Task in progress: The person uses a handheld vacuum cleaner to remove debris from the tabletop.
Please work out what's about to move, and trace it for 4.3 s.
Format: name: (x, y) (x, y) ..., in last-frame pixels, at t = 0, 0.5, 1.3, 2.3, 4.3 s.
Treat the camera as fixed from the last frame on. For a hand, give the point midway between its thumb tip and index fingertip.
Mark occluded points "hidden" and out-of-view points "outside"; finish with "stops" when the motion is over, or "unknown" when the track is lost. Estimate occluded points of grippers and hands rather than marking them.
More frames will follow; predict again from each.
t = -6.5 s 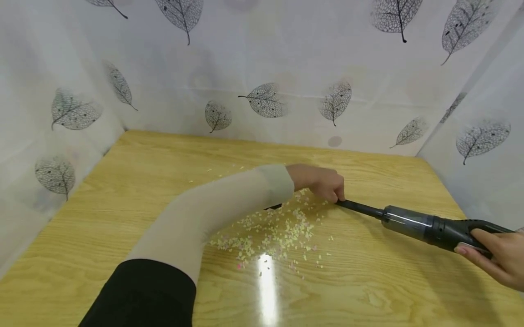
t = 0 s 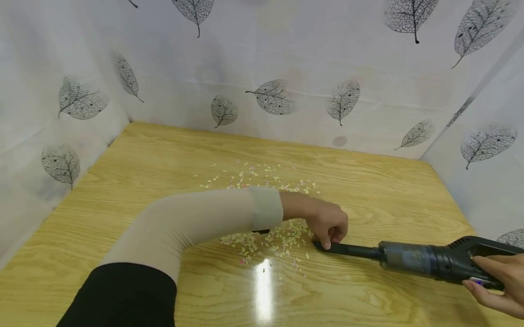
black handheld vacuum cleaner: (428, 261) (424, 260) (418, 263) (415, 269) (407, 276)
left hand: (331, 248) (327, 249) (319, 256) (315, 267) (306, 267)

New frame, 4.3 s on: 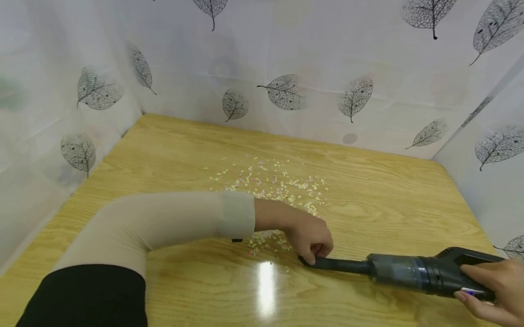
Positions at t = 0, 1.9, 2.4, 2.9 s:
black handheld vacuum cleaner: (417, 273) (400, 288) (425, 275) (445, 256)
left hand: (314, 261) (312, 271) (328, 264) (355, 240)

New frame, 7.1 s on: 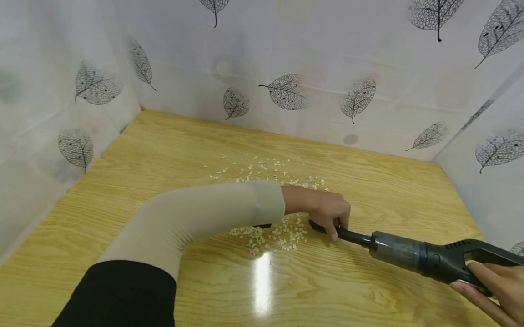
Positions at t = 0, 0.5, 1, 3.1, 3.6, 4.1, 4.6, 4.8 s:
black handheld vacuum cleaner: (418, 256) (416, 255) (411, 252) (410, 257) (405, 254) (404, 256) (403, 261) (401, 261)
left hand: (338, 240) (337, 240) (334, 238) (330, 248) (325, 248) (324, 254) (322, 257) (320, 257)

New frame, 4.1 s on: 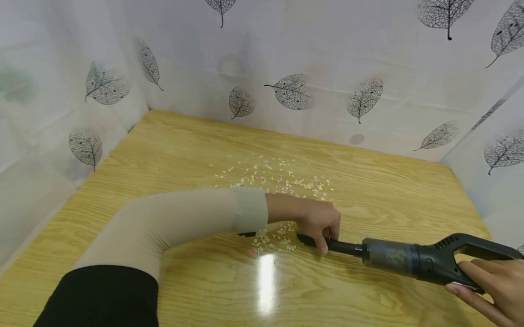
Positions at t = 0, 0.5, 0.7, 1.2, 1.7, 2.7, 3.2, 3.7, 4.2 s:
black handheld vacuum cleaner: (409, 259) (408, 263) (405, 264) (401, 263) (398, 261) (404, 255) (401, 251) (398, 247) (397, 244)
left hand: (328, 254) (325, 257) (323, 258) (320, 255) (318, 253) (326, 241) (324, 236) (323, 230) (324, 226)
right hand: (457, 288) (455, 292) (452, 294) (444, 295) (441, 291) (448, 286) (443, 281) (436, 276) (433, 271)

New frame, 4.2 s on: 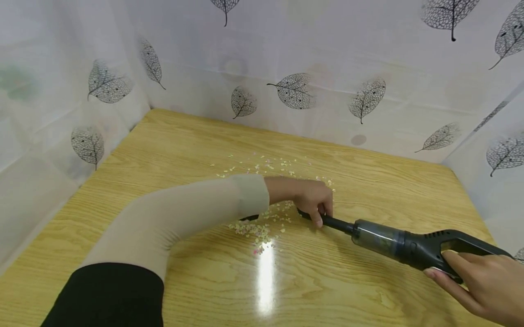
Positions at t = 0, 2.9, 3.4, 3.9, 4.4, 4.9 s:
black handheld vacuum cleaner: (399, 245) (433, 252) (428, 252) (422, 250) (414, 246) (406, 241)
left hand: (325, 227) (342, 220) (338, 219) (334, 216) (329, 211) (324, 207)

